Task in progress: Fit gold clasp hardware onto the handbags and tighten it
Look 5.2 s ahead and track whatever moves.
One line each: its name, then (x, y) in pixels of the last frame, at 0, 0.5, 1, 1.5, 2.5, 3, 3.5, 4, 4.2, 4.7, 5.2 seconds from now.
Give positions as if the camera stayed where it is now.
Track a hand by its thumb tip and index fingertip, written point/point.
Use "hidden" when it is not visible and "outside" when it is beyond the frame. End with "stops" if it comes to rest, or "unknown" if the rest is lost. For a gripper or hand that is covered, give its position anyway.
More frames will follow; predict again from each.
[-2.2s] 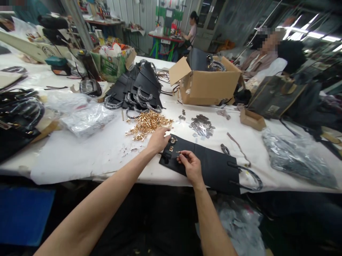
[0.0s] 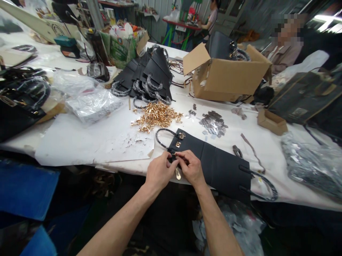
black handbag panel with handles and tan lining: (212, 164) (211, 165) (211, 164) (211, 162) (224, 168) outside outside (183, 188) (179, 185) (184, 181) (185, 175)
small gold clasp fitting: (175, 154) (174, 154) (174, 154) (174, 155) (186, 160) outside hidden hidden hidden hidden hidden
left hand: (176, 161)/(172, 159) (175, 163)/(167, 158) (174, 163)/(170, 155) (173, 164)/(170, 156) (180, 157)/(174, 160) (228, 183)/(205, 154) (189, 188)/(204, 153) (167, 143)/(161, 138) (169, 144)/(168, 141) (189, 155)/(189, 146) (188, 153)/(188, 144)
right hand: (179, 157)/(175, 155) (178, 156)/(174, 155) (179, 157)/(174, 156) (178, 157)/(174, 157) (187, 172)/(186, 158) unknown

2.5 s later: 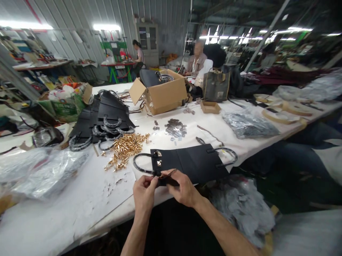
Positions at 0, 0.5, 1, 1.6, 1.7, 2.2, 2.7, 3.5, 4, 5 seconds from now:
black handbag panel with handles and tan lining: (190, 164) (234, 181) (235, 242) (173, 200) (171, 200) (173, 193) (171, 187) (172, 192) (178, 189) (177, 188)
small gold clasp fitting: (161, 176) (233, 194) hidden hidden hidden hidden hidden hidden hidden hidden
small silver backing plate: hidden hidden hidden hidden hidden hidden (176, 139) (179, 142) (180, 143) (173, 155)
left hand: (157, 176)/(155, 181) (178, 180)/(164, 166) (147, 204)/(161, 166) (142, 170)/(136, 168) (144, 170)/(143, 168) (167, 168)/(164, 160) (165, 167)/(162, 159) (166, 168)/(161, 159) (177, 164)/(172, 157) (174, 161)/(171, 162)
right hand: (168, 185)/(160, 174) (238, 194)/(240, 191) (228, 171)/(211, 149) (173, 160)/(177, 157) (172, 160)/(177, 158) (174, 164)/(182, 152) (175, 142)/(175, 139) (178, 144)/(178, 142) (180, 143)/(180, 143) (174, 155)/(173, 155)

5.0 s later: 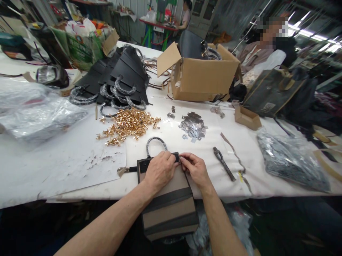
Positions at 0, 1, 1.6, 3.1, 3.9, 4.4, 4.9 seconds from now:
small silver backing plate: (179, 157) (173, 157) (174, 157) (172, 157) (173, 159) stops
left hand: (177, 163)/(173, 164) (179, 165)/(173, 157) (178, 165)/(173, 158) (171, 161)/(173, 160) (172, 171)/(176, 162) (157, 174)/(158, 160) (162, 170)/(160, 157)
right hand: (180, 159)/(179, 157) (177, 159)/(174, 157) (177, 159)/(174, 158) (176, 159)/(173, 157) (190, 138)/(188, 137) (184, 139)/(184, 139) (190, 140)/(187, 137)

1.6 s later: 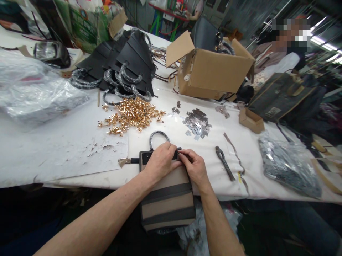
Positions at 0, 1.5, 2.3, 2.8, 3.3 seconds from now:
small silver backing plate: hidden hidden (194, 134) (187, 132) (191, 136)
left hand: (181, 160)/(177, 153) (175, 156)/(176, 155) (175, 166)/(179, 157) (159, 167)/(162, 153) (165, 164)/(163, 151)
right hand: (180, 154)/(177, 153) (180, 154)/(176, 152) (194, 135)/(193, 133) (187, 135)/(187, 135) (194, 137)/(191, 133)

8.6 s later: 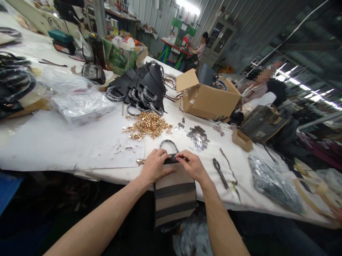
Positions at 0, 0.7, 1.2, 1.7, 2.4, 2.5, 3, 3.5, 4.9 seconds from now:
small silver backing plate: hidden hidden hidden (193, 148) (172, 155) (167, 156) (163, 160) stops
left hand: (174, 170)/(171, 158) (174, 170)/(171, 158) (174, 169)/(172, 157) (167, 169)/(167, 157) (161, 166)/(160, 163) (161, 166)/(160, 164) (162, 168)/(160, 161) (162, 168)/(160, 161) (185, 175)/(188, 162)
right hand: (177, 158)/(174, 159) (174, 158)/(172, 158) (197, 152)/(196, 149) (191, 148)/(192, 149) unknown

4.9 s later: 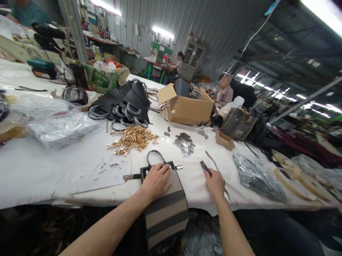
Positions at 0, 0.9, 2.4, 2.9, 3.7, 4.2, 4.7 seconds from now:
black metal hand tool: (210, 175) (189, 171) hidden (185, 164) (181, 171) (178, 172) (172, 168)
left hand: (172, 183)/(174, 170) (173, 182)/(173, 170) (171, 183)/(171, 175) (172, 183)/(171, 176) (164, 176)/(165, 168) (161, 173)/(164, 168) (162, 174)/(165, 170)
right hand: (205, 170)/(206, 170) (192, 162)/(190, 173) unknown

